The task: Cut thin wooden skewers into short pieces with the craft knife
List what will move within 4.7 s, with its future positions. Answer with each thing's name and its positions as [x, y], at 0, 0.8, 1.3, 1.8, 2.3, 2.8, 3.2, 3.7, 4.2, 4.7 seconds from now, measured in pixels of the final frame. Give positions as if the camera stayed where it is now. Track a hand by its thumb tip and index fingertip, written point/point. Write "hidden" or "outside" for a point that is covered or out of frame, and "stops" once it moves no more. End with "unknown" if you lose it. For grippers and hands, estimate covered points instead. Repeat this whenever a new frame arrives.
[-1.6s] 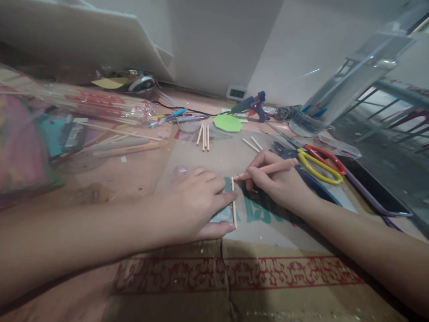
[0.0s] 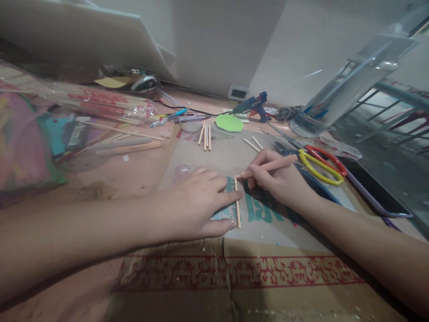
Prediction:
right hand: [248, 164]/[252, 179] [247, 171]/[255, 180] [247, 168]/[254, 178] [249, 167]/[254, 180] [246, 174]/[254, 183] [248, 168]/[255, 177] [247, 169]/[255, 178] [248, 171]/[255, 180] [247, 174]/[255, 184] [247, 176]/[254, 186]

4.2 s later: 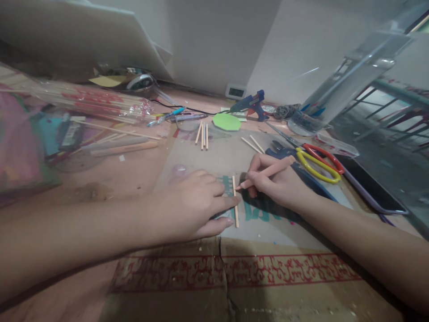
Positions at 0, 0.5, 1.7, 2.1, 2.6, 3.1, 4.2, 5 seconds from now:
pink craft knife: [267, 173] [267, 173] [267, 174] [267, 174] [268, 172] [269, 177] [267, 167] [266, 163]
right hand: [244, 173]/[252, 182] [244, 175]/[251, 185] [244, 175]/[252, 185] [245, 174]/[251, 184] [245, 173]/[251, 183] [245, 177]/[252, 187] [246, 165]/[252, 176] [246, 161]/[252, 171]

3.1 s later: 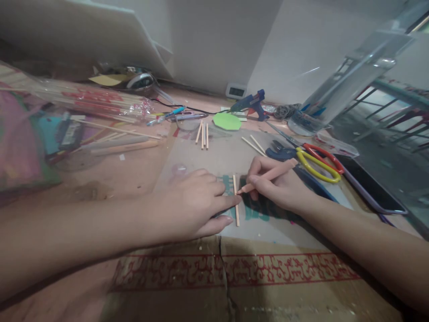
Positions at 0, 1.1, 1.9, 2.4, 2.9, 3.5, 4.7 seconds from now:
pink craft knife: [269, 176] [267, 166] [266, 163] stops
right hand: [245, 177]/[252, 187] [247, 165]/[252, 175] [247, 160]/[252, 170] [247, 162]/[252, 174] [246, 162]/[249, 172] stops

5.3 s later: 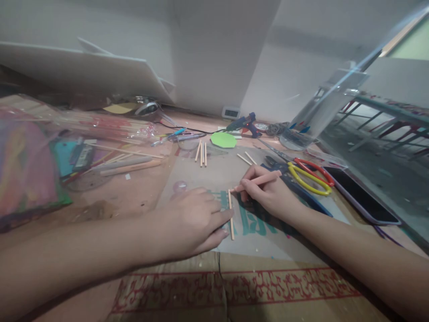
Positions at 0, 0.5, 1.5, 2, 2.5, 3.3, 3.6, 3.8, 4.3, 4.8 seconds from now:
pink craft knife: [257, 181] [261, 176] [271, 179] [269, 203] [263, 204] [262, 197] [262, 205] [260, 205] [266, 180] [259, 184]
short wooden skewer piece: [231, 215] [231, 214] [246, 207] [244, 210] [238, 213] [226, 210] [226, 209] [226, 209] [219, 164] [225, 145]
left hand: [227, 232]/[231, 220] [228, 234]/[232, 215] [232, 233]/[243, 173] [232, 240]/[249, 177] [232, 243]/[244, 176] [230, 239]/[228, 190] [230, 240]/[228, 189] [229, 240]/[228, 188] [216, 188]/[213, 151] [213, 135]/[209, 129]
right hand: [240, 179]/[243, 190] [245, 170]/[247, 181] [248, 174]/[248, 180] [237, 210]/[238, 213] [233, 204]/[235, 213] [237, 194]/[248, 200] [234, 205]/[248, 211] [234, 208]/[246, 213] [247, 170]/[248, 183] [241, 177]/[242, 189]

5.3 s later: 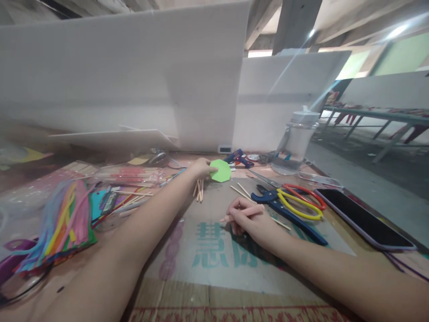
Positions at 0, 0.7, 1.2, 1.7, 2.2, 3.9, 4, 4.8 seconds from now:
pink craft knife: [244, 213] [246, 213] [283, 184] [294, 169] [280, 182] [274, 178] [278, 168] [290, 162]
green paper polygon: [220, 171] [234, 162] [241, 184] [253, 171] [241, 181] [238, 180] [220, 172] [215, 175]
short wooden skewer piece: [241, 194] [241, 194] [241, 194] [241, 194] [241, 194] [241, 194] [241, 194] [233, 225]
left hand: [220, 168]/[216, 165] [227, 167]/[225, 163] [228, 163]/[229, 167] [269, 236]/[275, 215] [236, 174]/[231, 171] [224, 175]/[226, 163] [215, 169]/[213, 164] unknown
right hand: [228, 209]/[231, 220] [227, 210]/[231, 221] [259, 170]/[252, 186] [264, 161]/[263, 180] [257, 173]/[252, 189] [255, 167]/[248, 171] [263, 160]/[261, 163] [268, 156]/[262, 161]

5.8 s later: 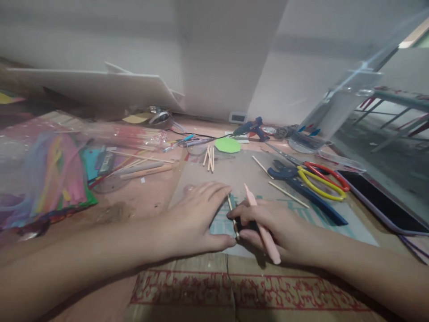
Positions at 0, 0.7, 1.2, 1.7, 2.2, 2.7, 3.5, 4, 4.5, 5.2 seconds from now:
pink craft knife: [262, 224] [259, 218] [258, 221] [260, 220] [280, 199] [269, 201] [270, 206] [263, 205] [286, 201] [268, 214]
short wooden skewer piece: [233, 216] [234, 220] [232, 219] [232, 216] [233, 214] [239, 213] [242, 225] [229, 209] [234, 217] [234, 217]
left hand: [232, 240]/[234, 197] [237, 245]/[235, 199] [237, 243]/[233, 198] [235, 242]/[228, 195] [232, 242]/[231, 189] [233, 233]/[242, 189] [239, 263]/[242, 197] [232, 236]/[231, 194] [236, 247]/[234, 198] [237, 241]/[238, 191]
right hand: [240, 237]/[240, 232] [237, 227]/[232, 219] [238, 229]/[231, 219] [237, 230]/[231, 219] [256, 189]/[252, 190] [234, 208]/[243, 205] [240, 208]/[247, 214] [250, 232]/[234, 200] [260, 194]/[250, 215] [241, 215]/[258, 223]

